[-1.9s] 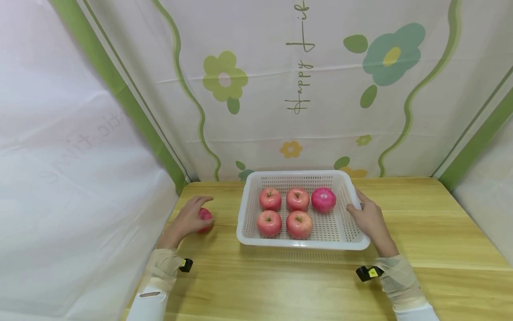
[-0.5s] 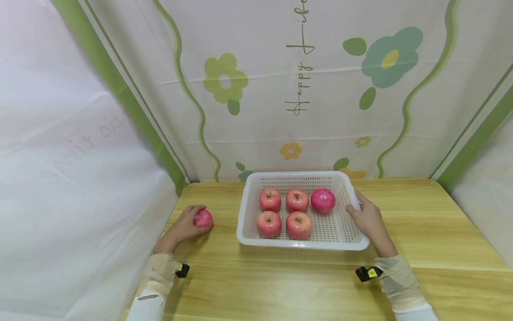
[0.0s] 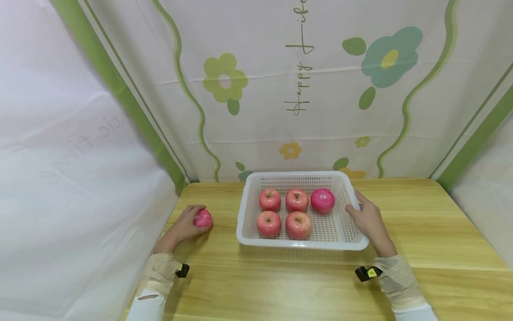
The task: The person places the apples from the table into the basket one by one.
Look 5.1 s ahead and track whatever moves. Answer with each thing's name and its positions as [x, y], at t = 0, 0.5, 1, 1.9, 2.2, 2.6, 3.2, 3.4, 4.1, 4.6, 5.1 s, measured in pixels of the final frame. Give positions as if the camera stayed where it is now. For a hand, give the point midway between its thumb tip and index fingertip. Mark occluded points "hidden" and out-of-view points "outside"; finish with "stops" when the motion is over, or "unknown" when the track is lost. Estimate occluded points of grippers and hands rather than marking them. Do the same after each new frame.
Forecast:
bright pink apple: [202, 220] [202, 220] [201, 219] [202, 214] [203, 213] [205, 209] [209, 206] [211, 205] [218, 200] [222, 195] [225, 191]
left hand: [205, 219] [205, 219] [205, 218] [206, 214] [207, 211] [209, 208] [213, 204] [215, 203] [222, 198] [226, 194] [230, 191]

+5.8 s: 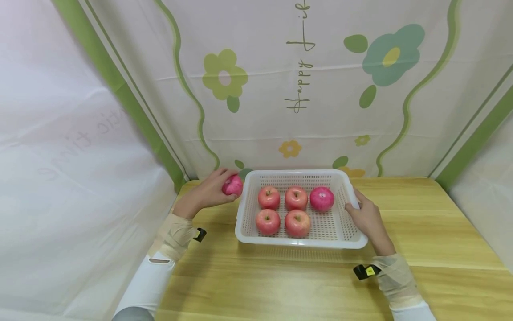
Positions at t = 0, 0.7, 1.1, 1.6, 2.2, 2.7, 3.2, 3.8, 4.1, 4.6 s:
bright pink apple: [232, 185] [243, 185] [250, 185] [260, 185] [271, 187] [279, 188] [287, 190] [295, 193] [300, 195] [313, 200]
left hand: [237, 185] [247, 184] [255, 184] [266, 187] [278, 189] [286, 191] [293, 193] [302, 196] [308, 197] [320, 202]

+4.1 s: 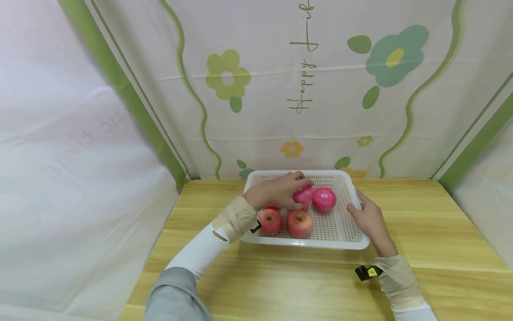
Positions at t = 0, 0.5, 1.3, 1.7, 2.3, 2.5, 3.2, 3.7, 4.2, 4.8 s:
bright pink apple: [302, 195] [315, 200] [329, 211] [332, 214] [335, 221] [336, 223] [335, 226] [333, 226] stops
left hand: [310, 197] [322, 202] [338, 215] [341, 220] [345, 227] [345, 230] [344, 233] [342, 232] [342, 231] [337, 217]

